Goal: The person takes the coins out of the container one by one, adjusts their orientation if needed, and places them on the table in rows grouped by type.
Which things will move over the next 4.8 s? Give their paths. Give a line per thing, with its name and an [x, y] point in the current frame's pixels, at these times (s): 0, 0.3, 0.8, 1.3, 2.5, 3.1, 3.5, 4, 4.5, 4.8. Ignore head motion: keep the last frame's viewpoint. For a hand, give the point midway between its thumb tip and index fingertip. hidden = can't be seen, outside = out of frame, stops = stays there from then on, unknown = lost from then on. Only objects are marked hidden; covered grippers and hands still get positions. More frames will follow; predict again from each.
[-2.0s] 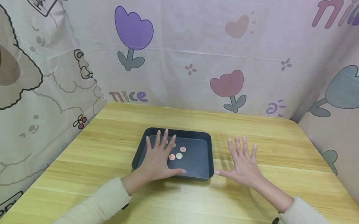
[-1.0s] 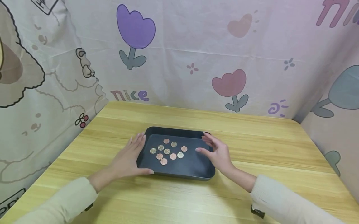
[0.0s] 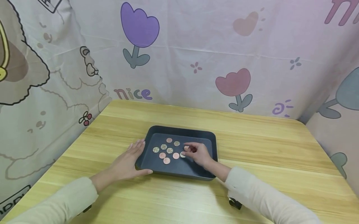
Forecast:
gold coin: [183, 154] [183, 155] [184, 155] [186, 157] [221, 143] [226, 151] stops
right hand: [179, 150] [179, 154] [180, 156] [182, 157] [220, 145] [227, 152] [227, 153] [212, 140] [187, 142] [184, 144]

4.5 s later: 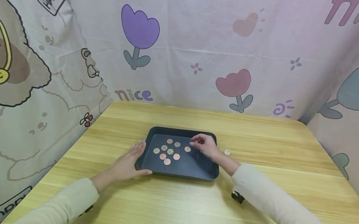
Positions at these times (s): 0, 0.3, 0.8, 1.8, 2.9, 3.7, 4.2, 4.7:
copper coin: [187, 149] [187, 149] [188, 149] [199, 144] [230, 163] [229, 166] stops
right hand: [188, 143] [184, 145] [183, 149] [198, 145] [231, 165] [229, 165] [208, 151] [186, 148]

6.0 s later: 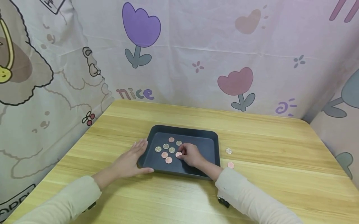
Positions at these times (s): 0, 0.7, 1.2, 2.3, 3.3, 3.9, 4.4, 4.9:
copper coin: [178, 155] [182, 155] [191, 148] [230, 156] [243, 168] stops
right hand: [174, 156] [180, 154] [189, 148] [230, 157] [245, 170] [234, 155] [209, 147] [187, 144]

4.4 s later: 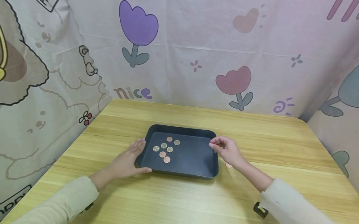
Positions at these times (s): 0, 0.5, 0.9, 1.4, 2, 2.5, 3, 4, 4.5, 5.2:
gold coin: [170, 149] [170, 149] [170, 149] [170, 150] [170, 149] [170, 150] [178, 147] [219, 144] [235, 148] [238, 152]
right hand: [207, 146] [185, 143] [170, 145] [165, 148] [166, 150] [168, 150] [176, 146] [219, 144] [235, 150] [239, 153]

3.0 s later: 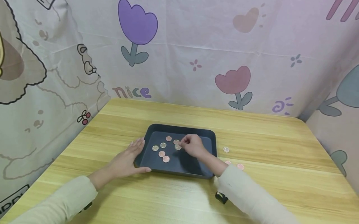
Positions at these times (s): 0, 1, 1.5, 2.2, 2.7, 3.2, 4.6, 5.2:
gold coin: [178, 146] [218, 143] [234, 148] [238, 151] stops
right hand: [176, 146] [218, 144] [234, 149] [238, 153] [238, 150] [227, 138] [162, 158] [162, 161]

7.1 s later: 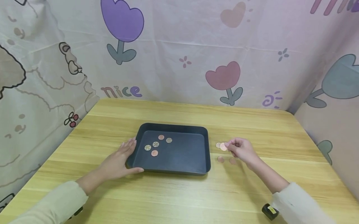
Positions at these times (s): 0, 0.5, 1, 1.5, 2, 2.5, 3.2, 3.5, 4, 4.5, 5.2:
copper coin: [224, 147] [244, 157] [245, 163] stops
gold coin: [169, 140] [169, 140] [169, 140] [169, 140] [169, 140] [169, 140] [169, 140] [168, 141] [168, 143] [168, 145] [177, 145]
right hand: [223, 148] [243, 159] [246, 164] [242, 152] [214, 137] [187, 134] [163, 138] [162, 138] [163, 143] [164, 146] [175, 145]

